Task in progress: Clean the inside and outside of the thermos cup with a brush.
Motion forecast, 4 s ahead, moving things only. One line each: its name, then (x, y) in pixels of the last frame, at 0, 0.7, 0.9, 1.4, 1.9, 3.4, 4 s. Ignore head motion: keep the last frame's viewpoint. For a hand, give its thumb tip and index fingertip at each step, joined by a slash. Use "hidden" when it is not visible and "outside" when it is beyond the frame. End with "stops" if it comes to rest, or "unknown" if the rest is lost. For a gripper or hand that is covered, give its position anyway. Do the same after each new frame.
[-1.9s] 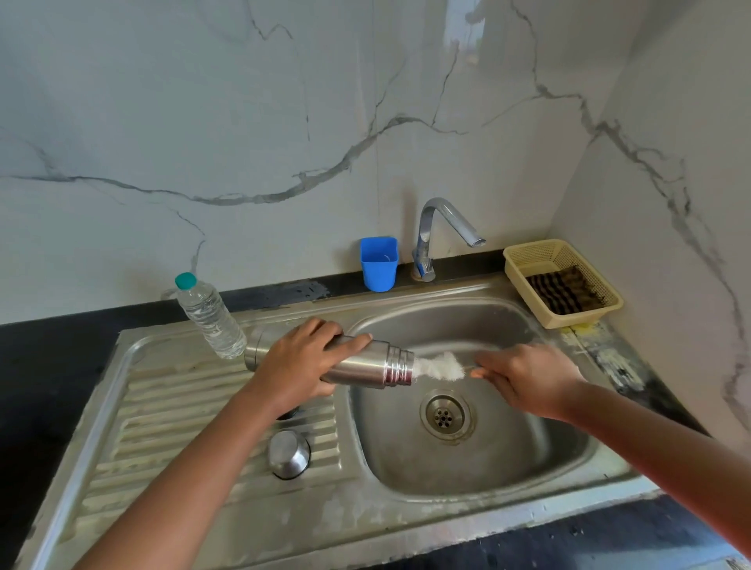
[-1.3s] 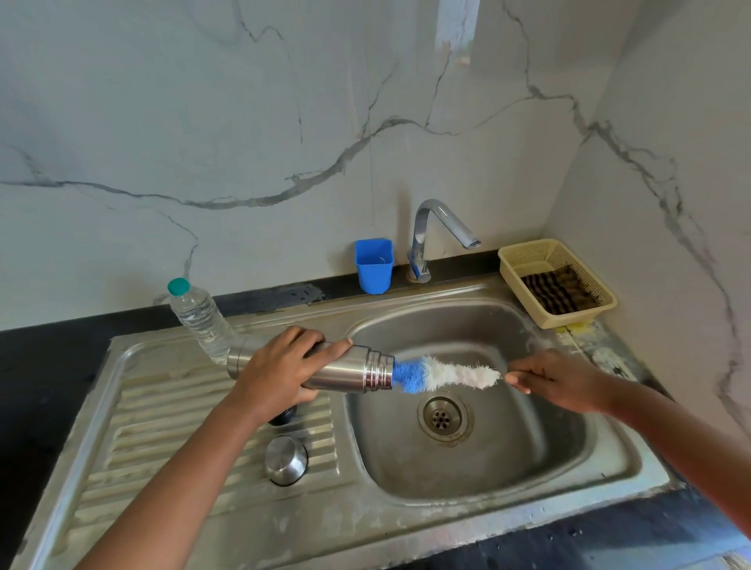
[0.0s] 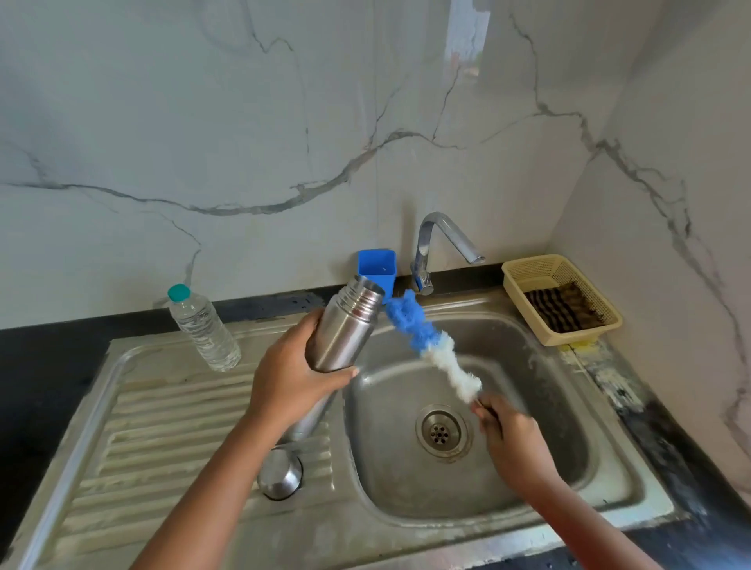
stainless steel thermos: (332, 353) (342, 356) (343, 360) (343, 374) (345, 367) (350, 345) (365, 329)
blue and white bottle brush: (446, 358) (403, 267) (412, 261) (407, 267) (421, 277) (433, 362) (444, 386)
left hand: (357, 371)/(334, 310) (349, 356)/(316, 337) (343, 356)/(302, 340) (329, 348)/(307, 343) (334, 359)/(287, 341) (349, 354)/(305, 345) (333, 342)/(310, 346)
right hand: (481, 411)/(473, 414) (433, 279)/(426, 277) (448, 281)/(441, 273) (434, 276)/(430, 271) (461, 303)/(452, 291) (474, 411)/(483, 420) (489, 434)/(500, 444)

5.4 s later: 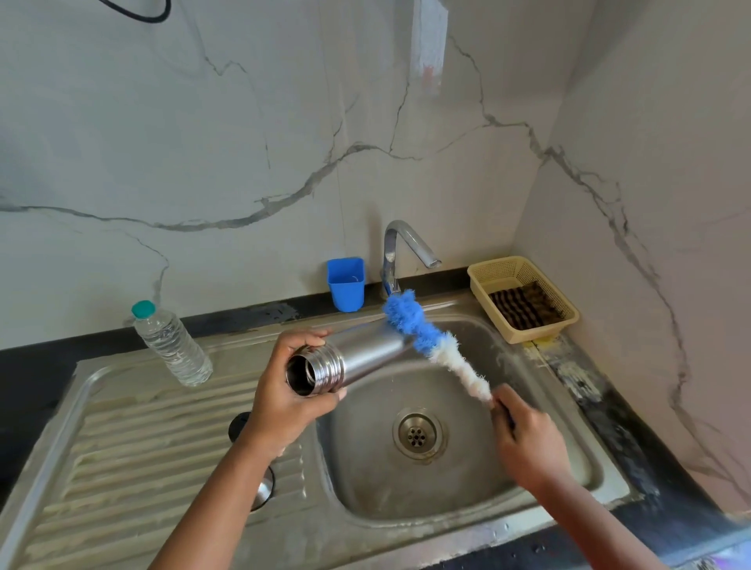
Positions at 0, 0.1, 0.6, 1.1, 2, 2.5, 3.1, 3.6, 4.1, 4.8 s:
stainless steel thermos: (350, 355) (342, 365) (347, 367) (376, 404) (333, 371) (346, 353) (352, 353) (330, 334) (332, 325) (349, 334)
blue and white bottle brush: (452, 358) (425, 374) (419, 370) (388, 348) (404, 350) (389, 357) (424, 310) (404, 337) (413, 378) (429, 373)
left hand: (345, 393)/(322, 342) (347, 392)/(327, 345) (346, 398)/(337, 347) (348, 431)/(361, 376) (326, 404)/(300, 367) (323, 402)/(305, 352) (313, 405)/(324, 366) (294, 381)/(289, 361) (274, 381)/(293, 377) (292, 389)/(309, 383)
right hand: (494, 407)/(496, 414) (475, 418)/(482, 430) (462, 407)/(466, 421) (419, 455)/(393, 382) (451, 381)/(450, 371) (447, 381)/(428, 362) (475, 328)/(459, 314) (458, 379)/(437, 356) (465, 393)/(448, 376) (470, 397)/(457, 377)

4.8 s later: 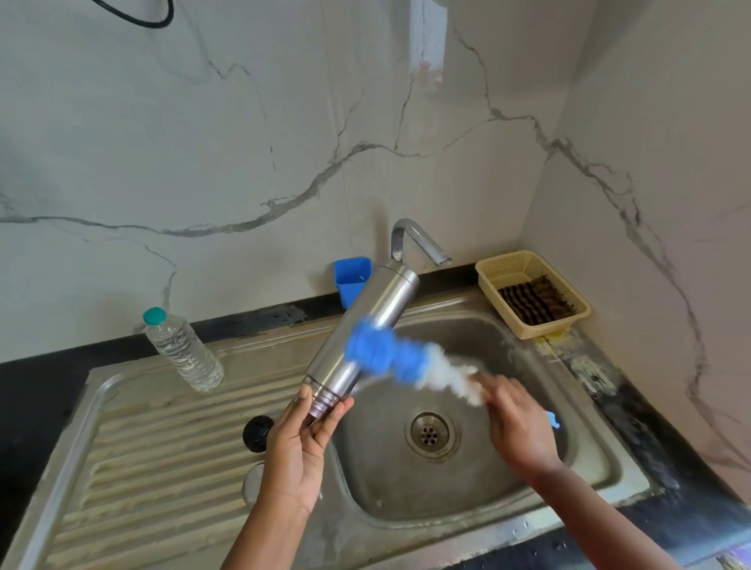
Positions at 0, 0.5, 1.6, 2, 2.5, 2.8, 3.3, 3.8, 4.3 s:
stainless steel thermos: (361, 335) (368, 354) (395, 402) (407, 388) (390, 375) (396, 377) (398, 373) (386, 374) (383, 373)
blue and white bottle brush: (444, 371) (444, 352) (449, 336) (442, 351) (479, 367) (479, 378) (486, 365) (473, 384) (469, 376)
left hand: (307, 392)/(323, 386) (345, 397)/(327, 359) (390, 447)/(368, 366) (427, 421)/(402, 363) (415, 397)/(382, 344) (421, 394)/(394, 344) (422, 393)/(391, 340) (417, 383)/(387, 339) (366, 363)/(336, 339)
right hand: (486, 395)/(472, 375) (494, 390)/(476, 363) (449, 368)/(459, 366) (474, 375)/(473, 364) (536, 407)/(521, 376) (544, 402)/(526, 374) (549, 397)/(532, 371) (532, 413)/(515, 385) (473, 429)/(471, 405)

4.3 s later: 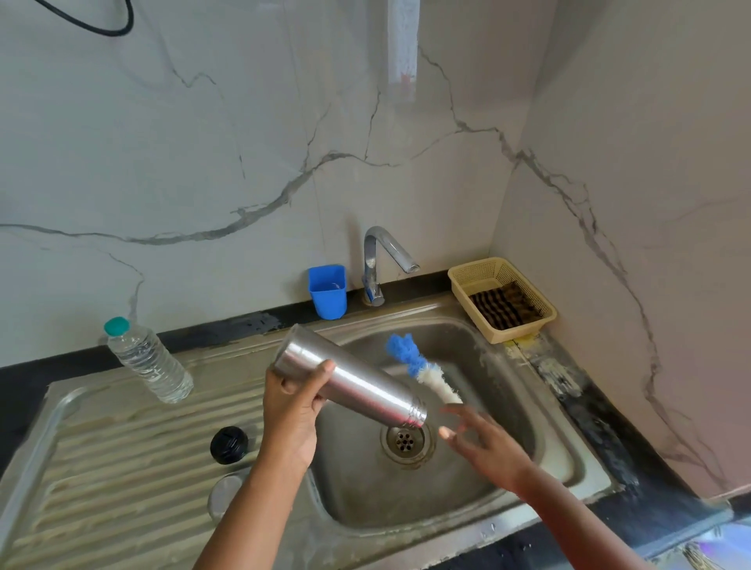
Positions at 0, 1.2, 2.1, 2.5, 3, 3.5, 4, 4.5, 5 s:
stainless steel thermos: (350, 380) (300, 401) (298, 399) (306, 388) (315, 405) (321, 406) (325, 399) (325, 411) (321, 405)
blue and white bottle brush: (435, 381) (366, 290) (364, 299) (363, 355) (359, 363) (364, 372) (381, 362) (381, 367) (376, 372)
left hand: (332, 370)/(304, 347) (320, 436)/(308, 365) (305, 386)/(271, 368) (312, 382)/(286, 359) (332, 379)/(307, 356) (317, 380)/(302, 365) (304, 375)/(323, 370) (333, 392)/(316, 373) (313, 398)/(311, 371)
right hand: (438, 433)/(438, 409) (399, 323)/(397, 312) (406, 342)/(400, 334) (405, 399)/(398, 390) (404, 412)/(394, 403) (411, 417)/(402, 405) (421, 419)/(413, 406) (425, 420)/(415, 408) (424, 430)/(413, 412)

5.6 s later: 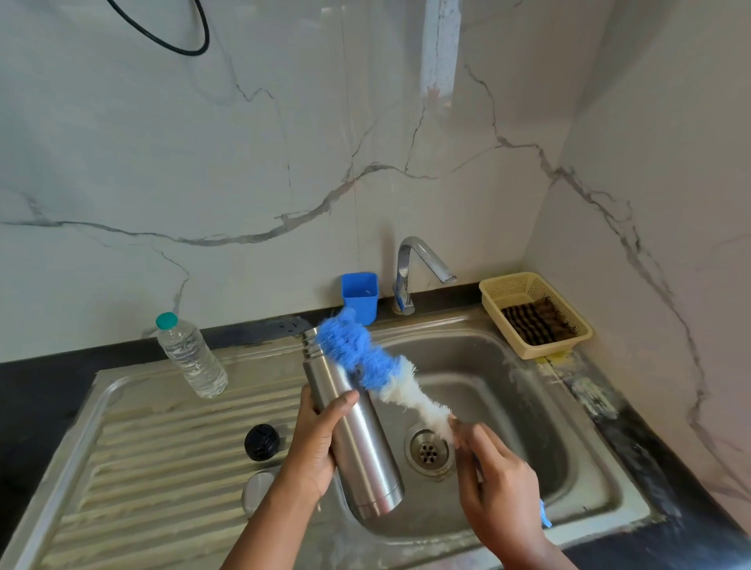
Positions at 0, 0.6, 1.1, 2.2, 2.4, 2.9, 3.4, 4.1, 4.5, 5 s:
stainless steel thermos: (351, 424) (359, 426) (356, 420) (339, 379) (303, 392) (297, 401) (330, 388) (277, 369) (184, 401) (142, 458)
blue and white bottle brush: (411, 394) (406, 403) (431, 399) (482, 367) (450, 398) (439, 386) (418, 400) (426, 437) (440, 403) (421, 419)
left hand: (361, 405)/(343, 374) (348, 414)/(350, 382) (364, 413)/(342, 375) (368, 397)/(354, 338) (345, 400)/(327, 342) (334, 400)/(334, 355) (347, 371)/(319, 337) (255, 347)/(247, 340) (188, 394)/(135, 379) (164, 447)/(92, 440)
right hand: (464, 452)/(449, 429) (462, 463)/(447, 444) (477, 461)/(469, 444) (513, 430)/(511, 423) (506, 449)/(489, 432) (499, 439)/(478, 419) (455, 464)/(444, 454) (478, 492)/(460, 467) (474, 460)/(472, 437) (459, 475)/(455, 449)

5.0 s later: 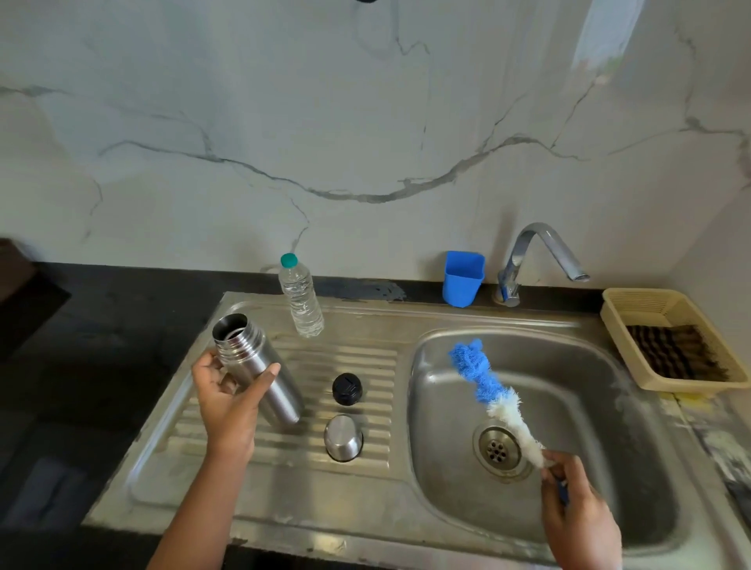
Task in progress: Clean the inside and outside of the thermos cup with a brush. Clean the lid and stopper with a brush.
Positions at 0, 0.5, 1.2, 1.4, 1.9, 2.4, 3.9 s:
blue and white bottle brush: (510, 416) (507, 416) (503, 424) (505, 426) (530, 326) (491, 267) (488, 415)
black thermos stopper: (346, 389) (346, 389) (346, 389) (346, 389) (355, 386) (400, 361) (420, 336)
left hand: (276, 368)/(228, 345) (280, 381)/(237, 355) (361, 440)/(341, 403) (379, 409)/(371, 373) (357, 395)/(360, 372) (391, 351)/(396, 359) (412, 341)/(424, 338)
right hand: (542, 485)/(545, 458) (540, 486)/(542, 462) (532, 492)/(536, 470) (536, 497)/(538, 474) (563, 384)/(558, 367) (512, 278)/(511, 267) (523, 481)/(516, 464)

